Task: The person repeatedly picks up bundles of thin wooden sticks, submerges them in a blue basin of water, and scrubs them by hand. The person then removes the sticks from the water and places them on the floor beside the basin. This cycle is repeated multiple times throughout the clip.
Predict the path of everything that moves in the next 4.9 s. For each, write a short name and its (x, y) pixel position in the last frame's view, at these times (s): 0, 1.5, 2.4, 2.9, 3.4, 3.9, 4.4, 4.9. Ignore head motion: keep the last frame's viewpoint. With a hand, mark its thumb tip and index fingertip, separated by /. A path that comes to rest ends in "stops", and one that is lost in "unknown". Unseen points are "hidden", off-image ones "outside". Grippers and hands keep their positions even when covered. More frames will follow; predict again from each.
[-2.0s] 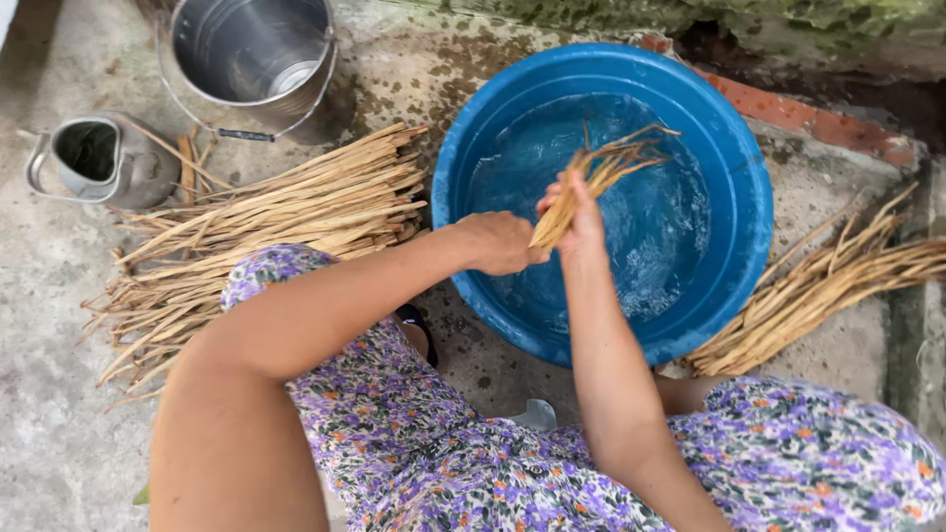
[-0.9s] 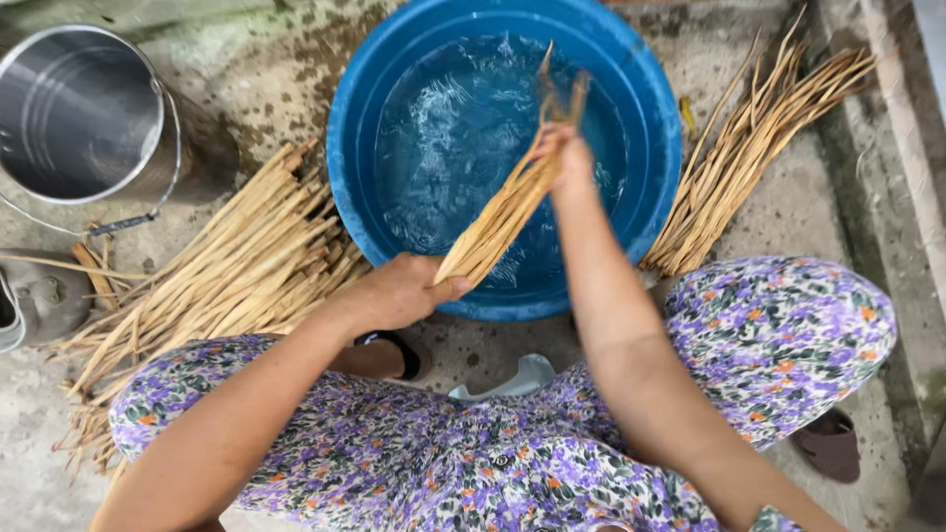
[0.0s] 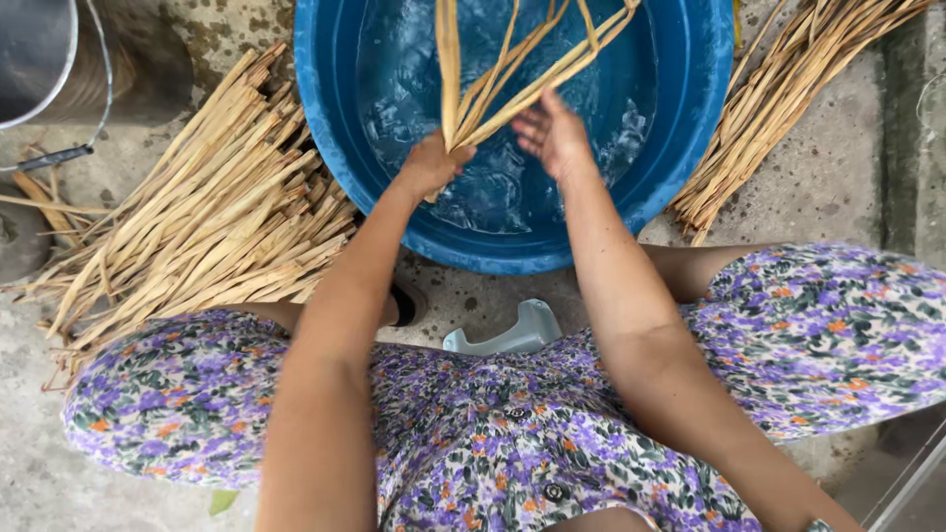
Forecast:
bundle of thin tan sticks: (491, 81) (480, 87) (655, 120) (737, 135) (770, 111) hidden hidden hidden
left hand: (472, 157)/(461, 155) (496, 147)/(498, 149) unknown
right hand: (544, 85)/(527, 94) (479, 233)/(490, 220) (925, 121)/(916, 124) (688, 181)/(701, 199) (778, 142)/(802, 136) (787, 72)/(778, 23) (829, 75)/(812, 42) (815, 67)/(804, 35)

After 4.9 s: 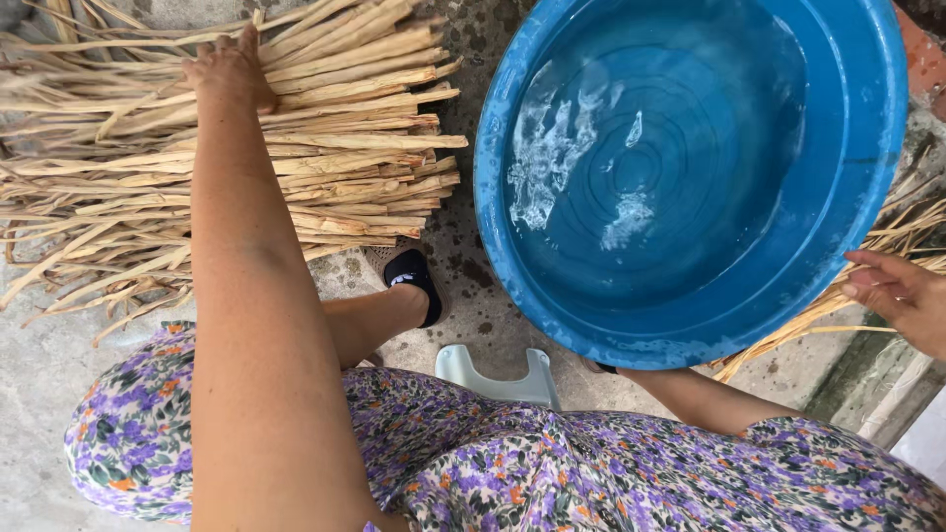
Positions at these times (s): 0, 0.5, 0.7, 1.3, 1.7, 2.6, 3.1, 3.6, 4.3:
bundle of thin tan sticks: (296, 62) (259, 40) (236, 20) outside (447, 14) (551, 117) (511, 69) outside (518, 26)
left hand: (267, 110)/(244, 23) (257, 109)/(213, 32) (249, 74)/(206, 20) (344, 17)/outside (573, 25)/outside (531, 106)/(501, 102) (545, 156)/(539, 176) (528, 147)/(548, 159) (517, 119)/(543, 136)
right hand: (849, 289)/(852, 256) (823, 270)/(830, 237) (806, 262)/(822, 224) (791, 268)/(809, 229) (788, 275)/(806, 238) (754, 274)/(764, 245) (535, 182)/(534, 183) (491, 155)/(512, 152) (512, 151)/(507, 147)

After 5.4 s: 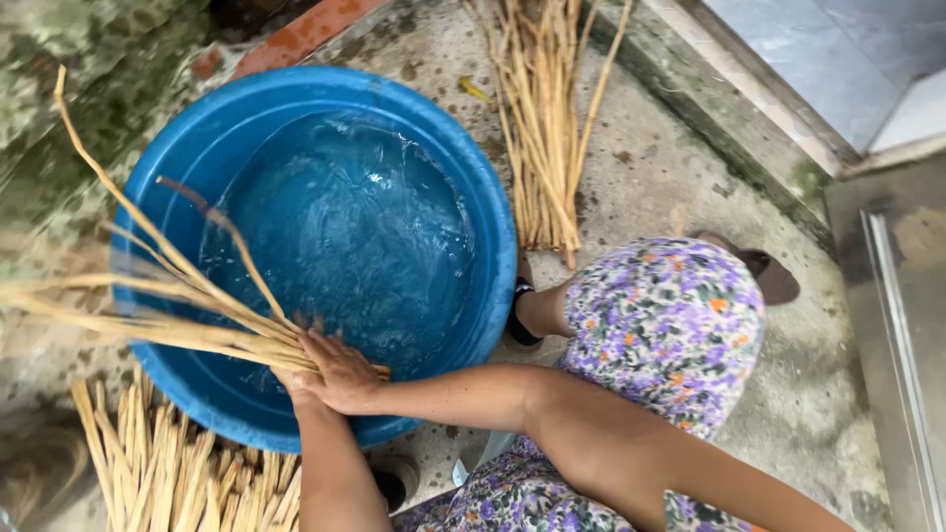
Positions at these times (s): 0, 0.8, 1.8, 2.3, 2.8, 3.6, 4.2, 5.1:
bundle of thin tan sticks: (214, 313) (288, 302) (334, 275) (325, 274) (276, 330) (329, 269) (423, 256) (399, 308)
left hand: (292, 322)/(314, 300) (312, 312)/(330, 285) (366, 283)/(376, 286) (418, 275)/(421, 267) (297, 319)/(323, 268) (340, 267)/(356, 260) (471, 272)/(460, 261) (303, 302)/(322, 271)
right hand: (297, 358)/(303, 319) (332, 337)/(334, 307) (365, 287)/(361, 286) (348, 290)/(359, 261) (318, 339)/(325, 285) (342, 257)/(344, 250) (363, 252)/(375, 247) (326, 310)/(310, 293)

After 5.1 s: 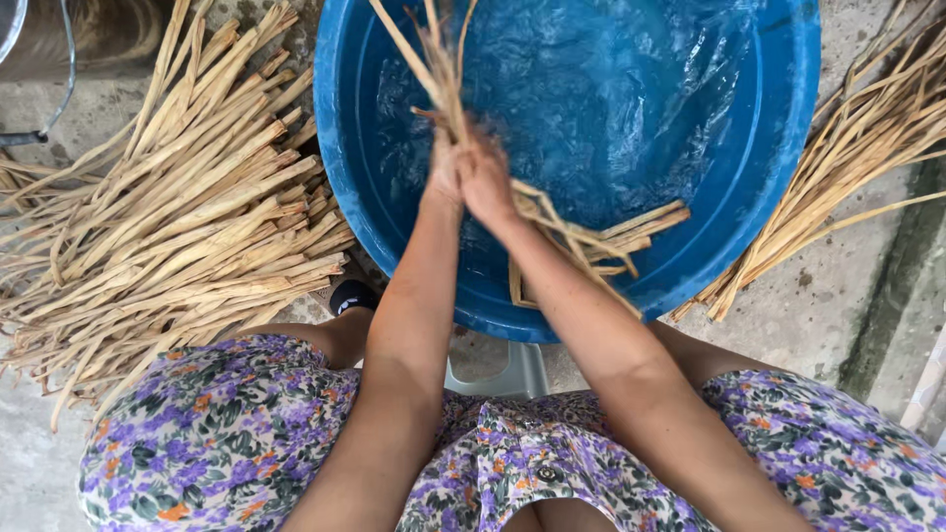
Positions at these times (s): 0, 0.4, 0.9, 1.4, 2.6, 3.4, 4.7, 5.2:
bundle of thin tan sticks: (510, 195) (528, 186) (527, 215) (476, 129) (485, 118) (502, 128) (489, 117) (512, 144)
left hand: (442, 103)/(479, 91) (516, 114)/(532, 113) (540, 163)/(545, 173) (479, 12)/outside (482, 122)/(487, 120) (498, 134)/(527, 166) (480, 126)/(509, 143) (512, 166)/(500, 159)
right hand: (460, 137)/(459, 104) (528, 104)/(551, 75) (508, 109)/(492, 124) outside (515, 121)/(514, 113) (510, 156)/(492, 160) (468, 178)/(488, 153) (547, 162)/(537, 166)

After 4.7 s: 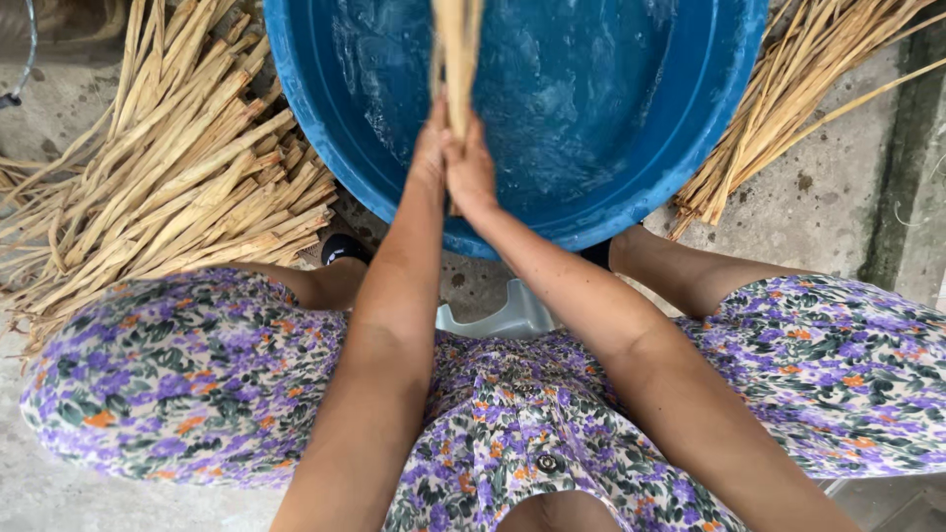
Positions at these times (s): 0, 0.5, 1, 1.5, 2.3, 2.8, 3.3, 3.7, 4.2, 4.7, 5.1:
bundle of thin tan sticks: (457, 62) (485, 89) (492, 83) (452, 46) (476, 32) (509, 137) (439, 58) (474, 116) (435, 106) (377, 52) (460, 140)
left hand: (449, 71)/(482, 89) (487, 109)/(476, 108) (505, 126)/(496, 126) (478, 113)/(467, 99) (481, 156)/(479, 153) (450, 218)/(443, 194) (431, 156)/(417, 182) (420, 195)/(407, 199) (403, 187)/(392, 216) (335, 110)/(343, 150) (372, 192)/(362, 208)
right hand: (445, 126)/(463, 102) (523, 103)/(515, 112) (515, 126)/(511, 129) (508, 125)/(505, 111) (465, 83)/(497, 76) (575, 17)/(557, 28) (402, 70)/(394, 87) (632, 17)/(573, 29) (435, 50)/(438, 58) (407, 33)/(373, 18) (527, 49)/(512, 54)

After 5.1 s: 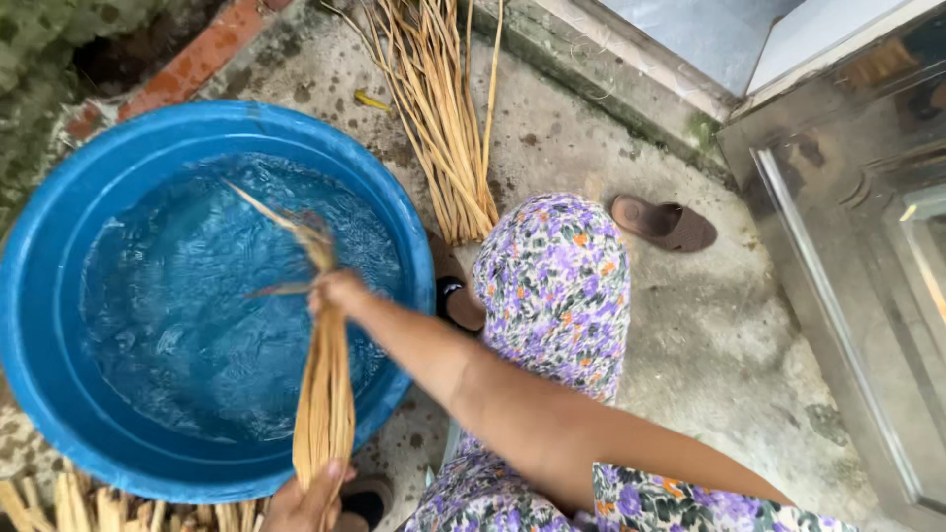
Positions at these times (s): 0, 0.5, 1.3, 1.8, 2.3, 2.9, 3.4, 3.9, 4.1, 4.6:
bundle of thin tan sticks: (327, 355) (234, 365) (268, 362) (312, 359) (343, 339) (298, 300) (312, 298) (282, 340) (257, 332) (329, 324)
left hand: (305, 456)/(315, 472) (270, 437)/(293, 458) (304, 418)/(323, 428) (288, 468)/(309, 479) (402, 393)/(403, 414) (353, 377)/(332, 374) (387, 349)/(392, 362) (283, 440)/(283, 430) (308, 390)/(331, 408) (336, 416)/(340, 418)
right hand: (302, 267)/(303, 275) (196, 438)/(217, 423) (243, 388)/(252, 382) (357, 186)/(356, 203) (299, 311)/(303, 318) (370, 230)/(373, 233) (314, 336)/(317, 327) (342, 178)/(317, 213) (239, 339)/(245, 343) (342, 179)/(335, 205)

